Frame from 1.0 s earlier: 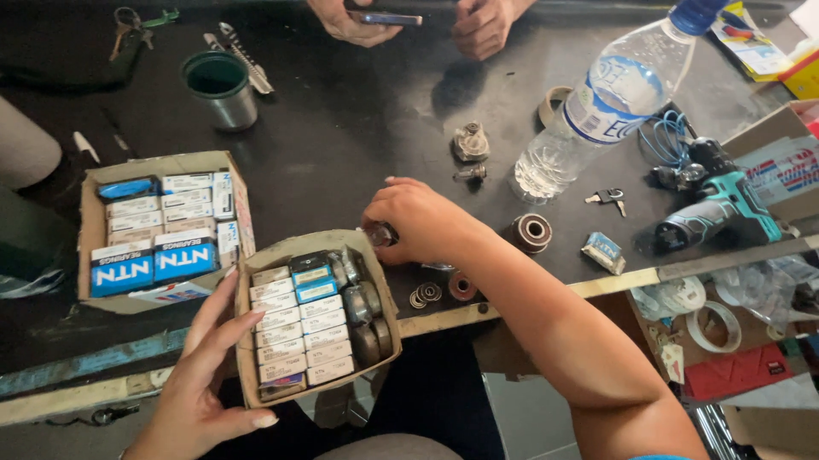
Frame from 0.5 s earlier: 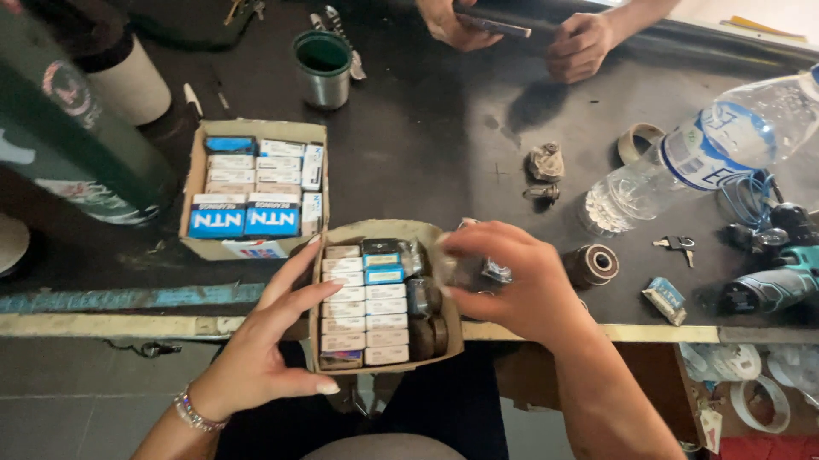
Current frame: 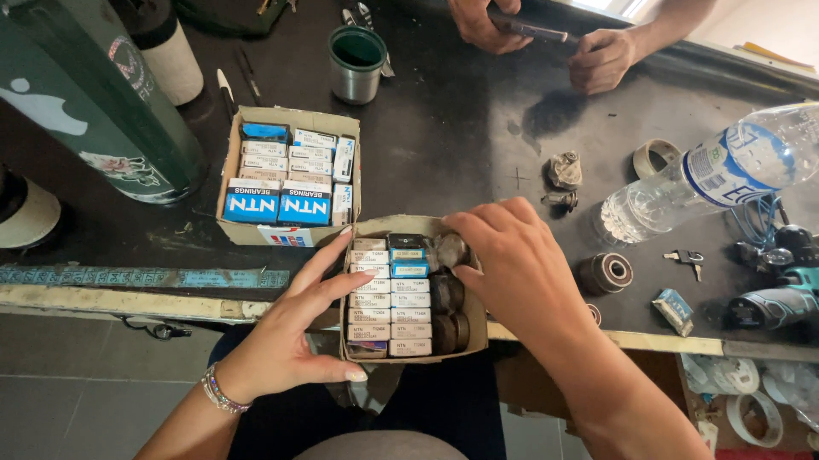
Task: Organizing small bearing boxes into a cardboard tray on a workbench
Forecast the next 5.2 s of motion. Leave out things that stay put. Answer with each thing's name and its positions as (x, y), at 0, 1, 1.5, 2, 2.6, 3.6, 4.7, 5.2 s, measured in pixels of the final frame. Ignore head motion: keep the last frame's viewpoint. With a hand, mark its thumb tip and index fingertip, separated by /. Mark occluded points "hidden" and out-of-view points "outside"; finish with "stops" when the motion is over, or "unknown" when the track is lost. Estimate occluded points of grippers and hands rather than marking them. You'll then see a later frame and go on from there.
cardboard tray of small white bearing boxes: (412, 291) (409, 292) (412, 292) (412, 291) (412, 290) (406, 297) (395, 294) (404, 296)
plastic-wrapped bearing: hidden hidden (516, 261) (517, 252) (443, 246) (449, 249) stops
left hand: (363, 377)/(371, 278) (360, 378)/(368, 279) (362, 373)/(370, 276) (363, 376)/(370, 277) (362, 376)/(370, 277) (349, 371)/(355, 306) (337, 383)/(345, 294) (349, 364)/(356, 294)
right hand: (459, 274)/(450, 221) (486, 253)/(471, 224) (508, 284)/(525, 248) (520, 270)/(528, 219) (451, 257)/(453, 247) (570, 337)/(597, 303) (527, 367)/(557, 343) (536, 360)/(571, 344)

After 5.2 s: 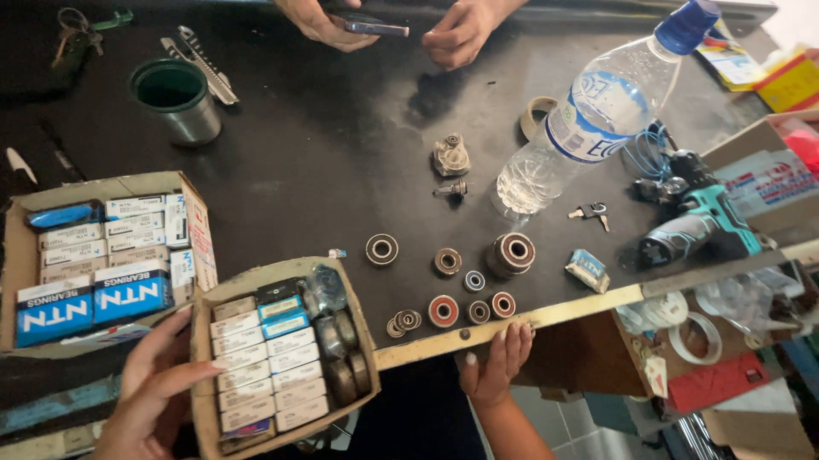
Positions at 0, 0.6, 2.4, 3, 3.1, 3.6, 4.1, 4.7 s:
cardboard tray of small white bearing boxes: (282, 358) (285, 359) (261, 379) (256, 380) (262, 376) (269, 365) stops

